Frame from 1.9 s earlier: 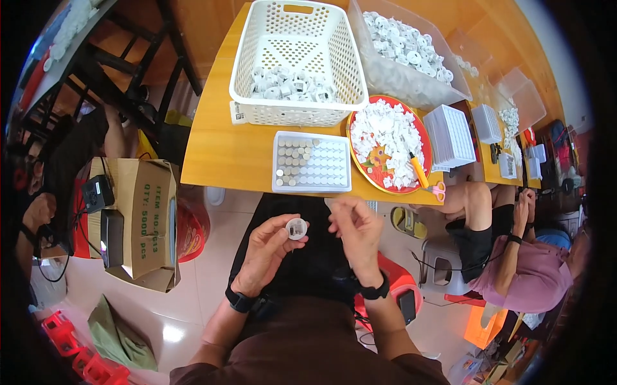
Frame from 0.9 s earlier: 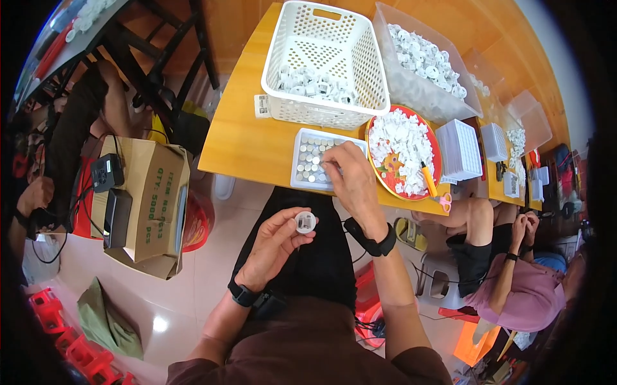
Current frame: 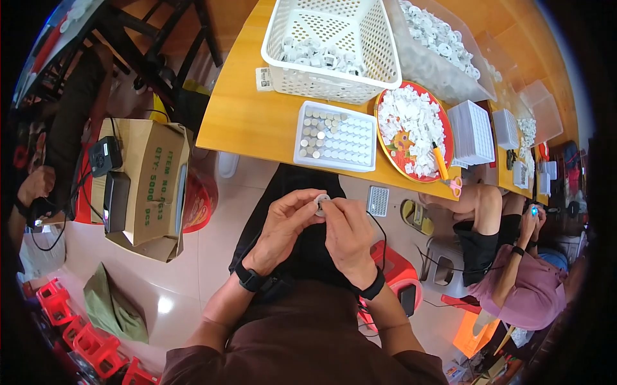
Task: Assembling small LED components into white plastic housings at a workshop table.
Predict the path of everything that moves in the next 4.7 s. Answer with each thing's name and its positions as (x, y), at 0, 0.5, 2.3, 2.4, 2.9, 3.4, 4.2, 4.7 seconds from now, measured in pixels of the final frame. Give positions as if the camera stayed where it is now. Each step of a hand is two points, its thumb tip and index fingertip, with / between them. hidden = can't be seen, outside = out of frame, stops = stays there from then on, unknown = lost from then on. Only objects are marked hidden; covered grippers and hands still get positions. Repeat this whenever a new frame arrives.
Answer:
round white plastic LED housing: (322, 204) (322, 208) (318, 207) (317, 206) (319, 204) (319, 208) (321, 214) (335, 217)
silver button cell battery: (321, 204) (322, 209) (318, 208) (317, 207) (318, 205) hidden hidden (335, 217)
silver button cell battery: hidden hidden hidden (331, 129) (326, 196) (320, 209) (323, 214) (336, 215)
left hand: (314, 205)/(322, 192) (313, 208)/(324, 196) (307, 205)/(319, 195) (307, 205)/(319, 194) (308, 202)/(319, 191) (312, 206)/(321, 197) (316, 211)/(324, 206) (328, 212)/(337, 208)
right hand: (330, 213)/(327, 202) (331, 214)/(333, 209) (339, 129)/(342, 126) (337, 132)/(338, 130) (333, 200)/(335, 195) (327, 211)/(327, 206) (331, 215)/(336, 211) (339, 214)/(343, 209)

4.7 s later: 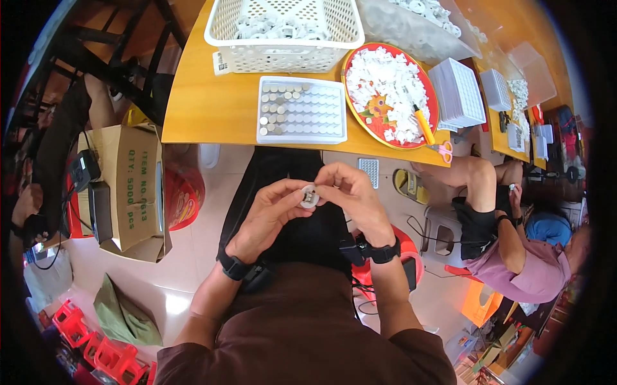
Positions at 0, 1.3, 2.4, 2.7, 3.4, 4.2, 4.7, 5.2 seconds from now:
small white plastic battery cover: hidden (385, 136) (337, 176) (307, 199) (305, 203) (308, 197) (306, 202) (313, 199)
right hand: (313, 193)/(318, 188) (390, 131)/(391, 127) (345, 177)/(342, 165) (316, 196)/(314, 189) (315, 200)/(310, 193) (316, 199)/(317, 191) (309, 198)/(313, 197) (314, 201)/(316, 192)

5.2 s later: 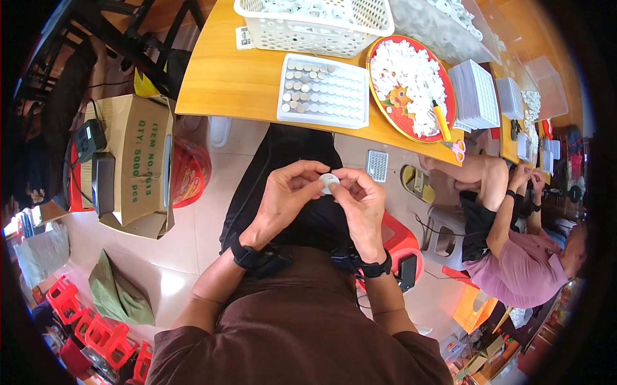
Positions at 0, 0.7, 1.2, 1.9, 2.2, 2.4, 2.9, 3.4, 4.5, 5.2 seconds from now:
round white plastic LED housing: (329, 183) (337, 189) (334, 180) (319, 172) hidden hidden hidden hidden hidden hidden
left hand: (324, 183)/(326, 172) (323, 194)/(334, 179) (323, 186)/(333, 168) (315, 179)/(319, 166) (317, 192)/(326, 170) (325, 206)/(336, 190) (356, 218)/(373, 224) (276, 215)/(307, 207) unknown
right hand: (330, 185)/(333, 175) (338, 190)/(339, 179) (338, 184)/(342, 173) (326, 178)/(331, 173) (426, 78)/(428, 77) outside (212, 280)/(205, 275) (218, 280)/(215, 273) (337, 44)/(323, 32) (344, 2)/outside

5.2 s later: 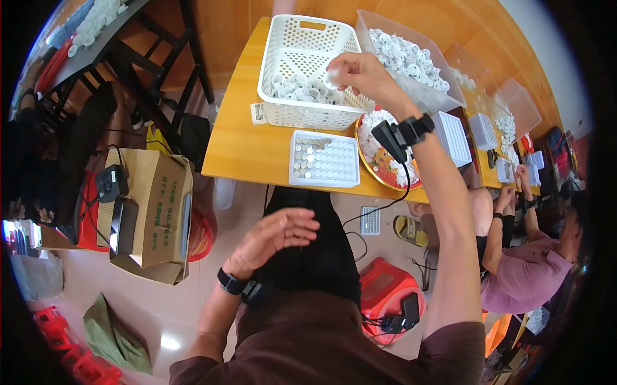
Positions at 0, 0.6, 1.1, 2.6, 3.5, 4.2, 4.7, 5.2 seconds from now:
round white plastic LED housing: (333, 79) (312, 203) (294, 205) (307, 213) (303, 213) (305, 214) (303, 214) (300, 212)
left hand: (285, 218)/(310, 214) (311, 218)/(306, 188) (285, 209)/(291, 192) (299, 210)/(309, 203) (294, 209)/(305, 202) (296, 209)/(307, 202) (293, 209)/(305, 202) (290, 208)/(301, 201)
right hand: (334, 83)/(331, 77) (321, 203)/(324, 201) (334, 166)/(335, 164) (316, 214)/(316, 207) (325, 148)/(325, 146) (323, 144)/(321, 142) (319, 147)/(318, 145) (319, 168)/(320, 160)

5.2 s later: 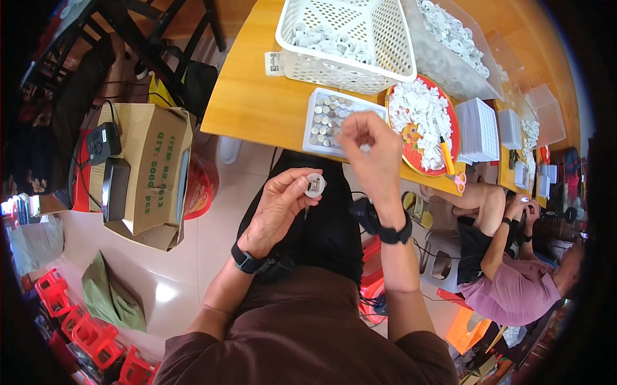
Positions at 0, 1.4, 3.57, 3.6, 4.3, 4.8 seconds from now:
round white plastic LED housing: (314, 185) (324, 192) (333, 196) (333, 195) (334, 199) (333, 200)
small white plastic battery cover: hidden hidden (397, 170) (392, 176) (337, 199) (333, 202)
silver button cell battery: (314, 186) hidden (332, 198) (333, 196) hidden hidden
silver button cell battery: (337, 137) (326, 191) (334, 195) (334, 193) hidden hidden
left hand: (303, 179)/(317, 172) (318, 183)/(328, 179) (322, 184)/(339, 185) (322, 184)/(339, 184) (323, 189)/(337, 186) (325, 190)/(337, 187)
right hand: (343, 137)/(346, 128) (335, 191)/(336, 185) (404, 167)/(397, 161) (398, 172)/(392, 166) (344, 201)/(342, 194) (341, 203)/(340, 196)

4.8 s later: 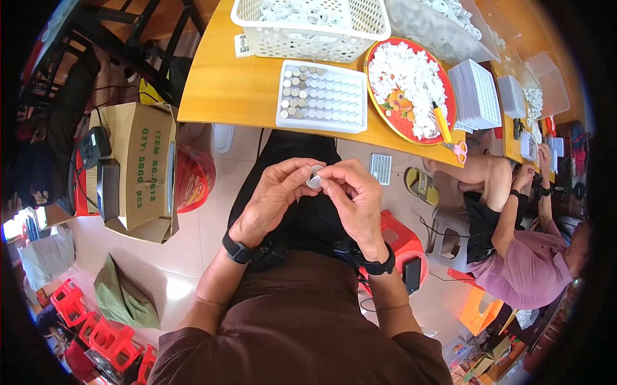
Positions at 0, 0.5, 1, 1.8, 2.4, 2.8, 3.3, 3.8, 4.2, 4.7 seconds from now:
round white plastic LED housing: (315, 177) (317, 179) (318, 177) (323, 176) (324, 183) (322, 182) (317, 169) (298, 170) hidden hidden
left hand: (305, 167)/(320, 163) (313, 175)/(323, 168) (320, 175)/(324, 167) (316, 175)/(321, 163) (310, 189)/(320, 172) (308, 186)/(319, 171) (307, 177)/(311, 168) (287, 176)/(289, 168) (297, 181)/(305, 161) (301, 199)/(314, 191)
right hand: (323, 180)/(321, 172) (324, 180)/(326, 173) (323, 177)/(327, 174) (326, 175)/(328, 165) (324, 181)/(325, 172) (323, 182)/(325, 171) (322, 180)/(325, 175) (305, 177)/(311, 171) (408, 104)/(410, 103) (364, 5)/(357, 2)

